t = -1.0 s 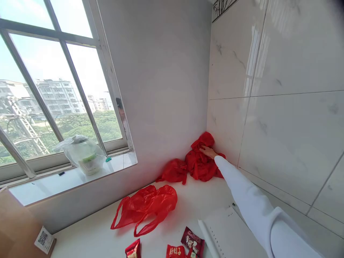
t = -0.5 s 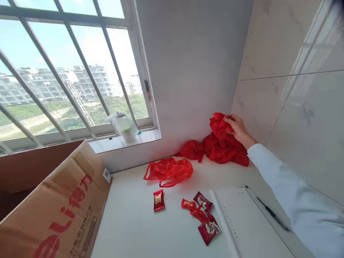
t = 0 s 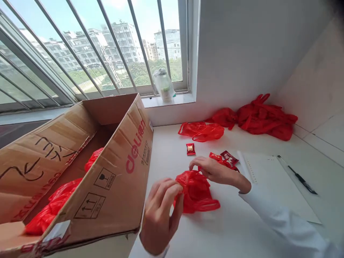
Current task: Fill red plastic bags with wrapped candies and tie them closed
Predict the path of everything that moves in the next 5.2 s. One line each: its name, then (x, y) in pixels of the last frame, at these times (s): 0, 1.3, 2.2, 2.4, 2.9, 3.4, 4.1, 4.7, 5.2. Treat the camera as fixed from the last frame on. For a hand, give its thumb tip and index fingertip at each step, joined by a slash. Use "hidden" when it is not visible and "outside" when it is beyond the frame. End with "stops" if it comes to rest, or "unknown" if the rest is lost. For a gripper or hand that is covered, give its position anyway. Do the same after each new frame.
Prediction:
red plastic bag of candies: (195, 192) (186, 191) (184, 200) (185, 198) (184, 185) (182, 185) (186, 179) (182, 187) (188, 188)
right hand: (206, 169)/(193, 171) (206, 175)/(202, 178) (183, 184)/(185, 187) (187, 184)/(190, 186) (203, 168)/(207, 172) (193, 175)/(198, 181) (243, 166)/(247, 161) (202, 172)/(205, 180) (215, 182)/(217, 187)

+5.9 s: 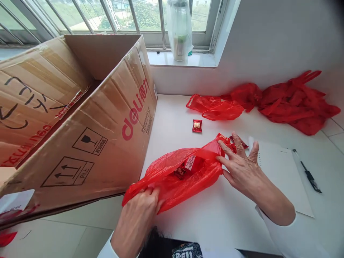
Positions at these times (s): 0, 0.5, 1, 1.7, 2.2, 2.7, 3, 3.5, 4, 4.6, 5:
red plastic bag of candies: (180, 176) (182, 172) (191, 159) (192, 164) (194, 164) (195, 168) (197, 170) (196, 172) (194, 172) (188, 168) (192, 170)
large red and gold candy packet: (193, 164) (191, 161) (199, 158) (204, 157) (208, 152) (197, 167) (200, 177) stops
small red candy with round white label: hidden hidden hidden hidden hidden hidden hidden hidden hidden (186, 151) (194, 153)
left hand: (159, 194)/(158, 203) (177, 183)/(184, 177) (172, 167)/(162, 176) (175, 179)/(178, 162) (176, 176)/(180, 161) (175, 169)/(178, 155) (180, 172)/(184, 159) (170, 167)/(178, 156) (178, 165)/(179, 154) (173, 157)/(175, 151) (175, 163)/(178, 154)
right hand: (227, 164)/(219, 163) (201, 170)/(195, 169) (216, 168)/(219, 156) (202, 165)/(196, 148) (218, 152)/(213, 145) (203, 160)/(197, 161) (197, 166)/(199, 169) (199, 166)/(193, 160) (191, 157)/(188, 155) (191, 151)/(186, 150) (201, 157)/(196, 158)

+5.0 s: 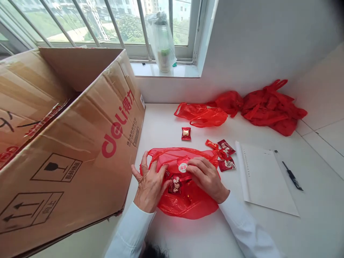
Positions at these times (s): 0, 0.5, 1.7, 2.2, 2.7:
red plastic bag of candies: (183, 183) (181, 187) (185, 185) (188, 186) (181, 193)
large red and gold candy packet: (188, 195) (188, 195) (188, 195) (188, 195) (193, 203)
small red candy with round white label: (183, 167) (175, 168) hidden (183, 168) (181, 172)
left hand: (165, 177)/(168, 167) (162, 178)/(167, 168) (164, 176)/(168, 168) (162, 172)/(157, 164) (143, 170)/(151, 172)
right hand: (191, 170)/(185, 171) (185, 167)/(179, 166) (188, 165)/(184, 169) (223, 176)/(211, 172) (223, 170)/(217, 178)

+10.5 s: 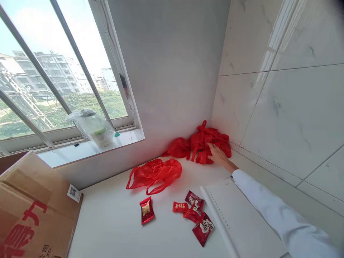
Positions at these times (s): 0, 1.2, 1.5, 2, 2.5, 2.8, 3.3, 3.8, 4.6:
red plastic bag of candies: (203, 152) outside outside (173, 235) (168, 248) outside (174, 248) (181, 241) (186, 236)
right hand: (209, 155)/(207, 146) outside outside outside outside outside outside (161, 247)/(169, 251) (166, 228)/(172, 232)

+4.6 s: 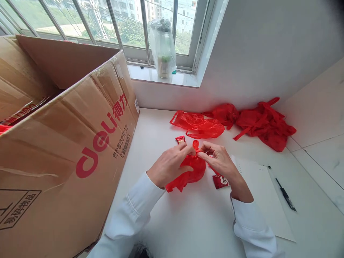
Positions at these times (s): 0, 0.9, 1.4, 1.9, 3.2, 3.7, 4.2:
red plastic bag of candies: (189, 171) (186, 164) (188, 165) (187, 168) (180, 166) (179, 170) (178, 169)
left hand: (191, 165)/(192, 158) (183, 157)/(181, 156) (184, 157)/(185, 158) (186, 162)/(187, 158) (162, 177)/(168, 181) (170, 194)/(178, 163) unknown
right hand: (200, 153)/(204, 158) (202, 147)/(205, 153) (198, 149)/(198, 152) (193, 151)/(194, 153) (212, 145)/(208, 130) (200, 192)/(189, 197) (203, 183)/(196, 156)

